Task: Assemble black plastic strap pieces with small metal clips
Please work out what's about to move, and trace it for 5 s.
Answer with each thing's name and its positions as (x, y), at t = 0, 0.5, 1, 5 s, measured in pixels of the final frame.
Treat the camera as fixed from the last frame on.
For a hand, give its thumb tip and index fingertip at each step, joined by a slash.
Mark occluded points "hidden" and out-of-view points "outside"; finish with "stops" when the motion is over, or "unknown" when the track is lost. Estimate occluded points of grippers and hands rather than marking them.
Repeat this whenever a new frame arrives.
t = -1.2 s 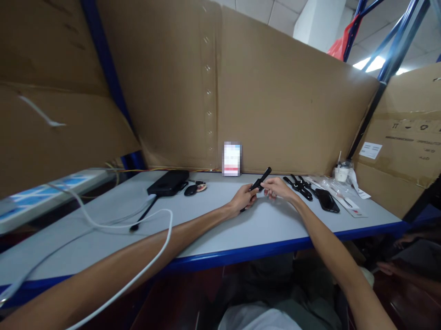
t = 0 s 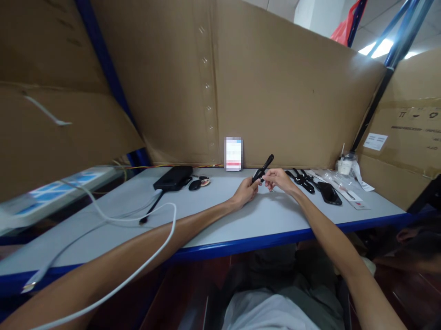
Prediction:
right hand: (259, 177)/(266, 180) (259, 177)/(266, 180) (259, 175)/(266, 178) (275, 178)/(277, 180)

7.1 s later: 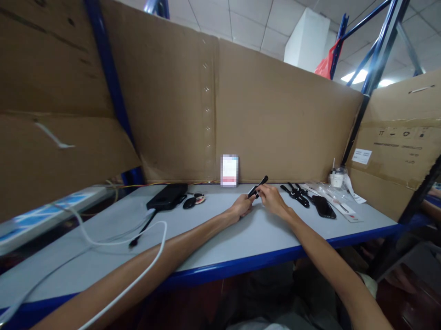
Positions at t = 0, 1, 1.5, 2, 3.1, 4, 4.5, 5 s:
black plastic watch-style strap: (255, 191) (253, 197) (254, 200) (256, 203) stops
left hand: (256, 196)/(251, 201) (262, 197)/(250, 204) (256, 203)/(251, 205) (256, 206)/(254, 209) stops
right hand: (261, 193)/(254, 193) (256, 198)/(254, 195) (254, 197)/(259, 197) (259, 199)/(258, 200) (253, 194)/(257, 203) (256, 195)/(262, 204) (263, 204)/(262, 195) (261, 207)/(261, 202)

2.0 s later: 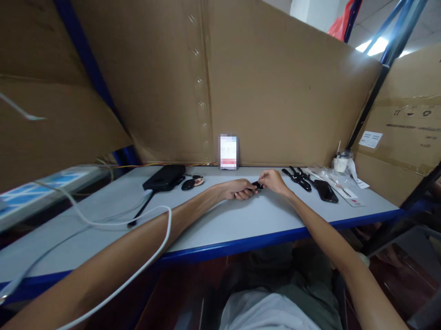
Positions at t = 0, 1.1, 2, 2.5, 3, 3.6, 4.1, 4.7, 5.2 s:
right hand: (260, 181)/(259, 182) (254, 176)/(258, 185) (257, 178)/(263, 187) (264, 186)/(263, 178) (262, 190)/(262, 184) (263, 190)/(262, 183) (262, 181)/(259, 182) (258, 182)/(259, 186) (258, 182)/(258, 187)

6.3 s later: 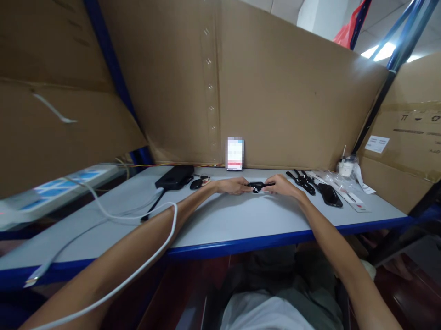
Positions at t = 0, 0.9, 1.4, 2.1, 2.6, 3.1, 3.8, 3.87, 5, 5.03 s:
left hand: (256, 192)/(243, 191) (255, 191)/(243, 192) (254, 190)/(242, 192) (257, 191)/(245, 194) (252, 185)/(249, 193) (251, 185)/(247, 193) (250, 183)/(246, 191) (250, 183)/(246, 191) (253, 186)/(249, 194) (254, 187)/(249, 193)
right hand: (262, 190)/(266, 193) (260, 193)/(264, 189) stops

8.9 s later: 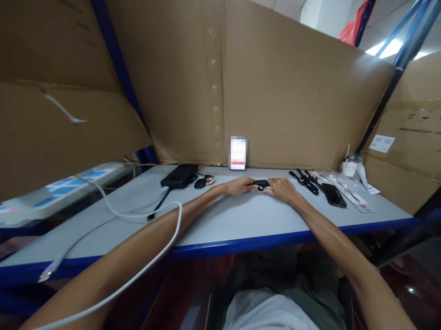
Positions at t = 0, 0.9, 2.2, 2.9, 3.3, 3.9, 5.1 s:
right hand: (262, 192)/(269, 184) (260, 192)/(270, 184) (268, 178)/(268, 180) (261, 184)/(264, 186) (262, 184)/(264, 187) (280, 167)/(281, 176) (266, 187)/(273, 192)

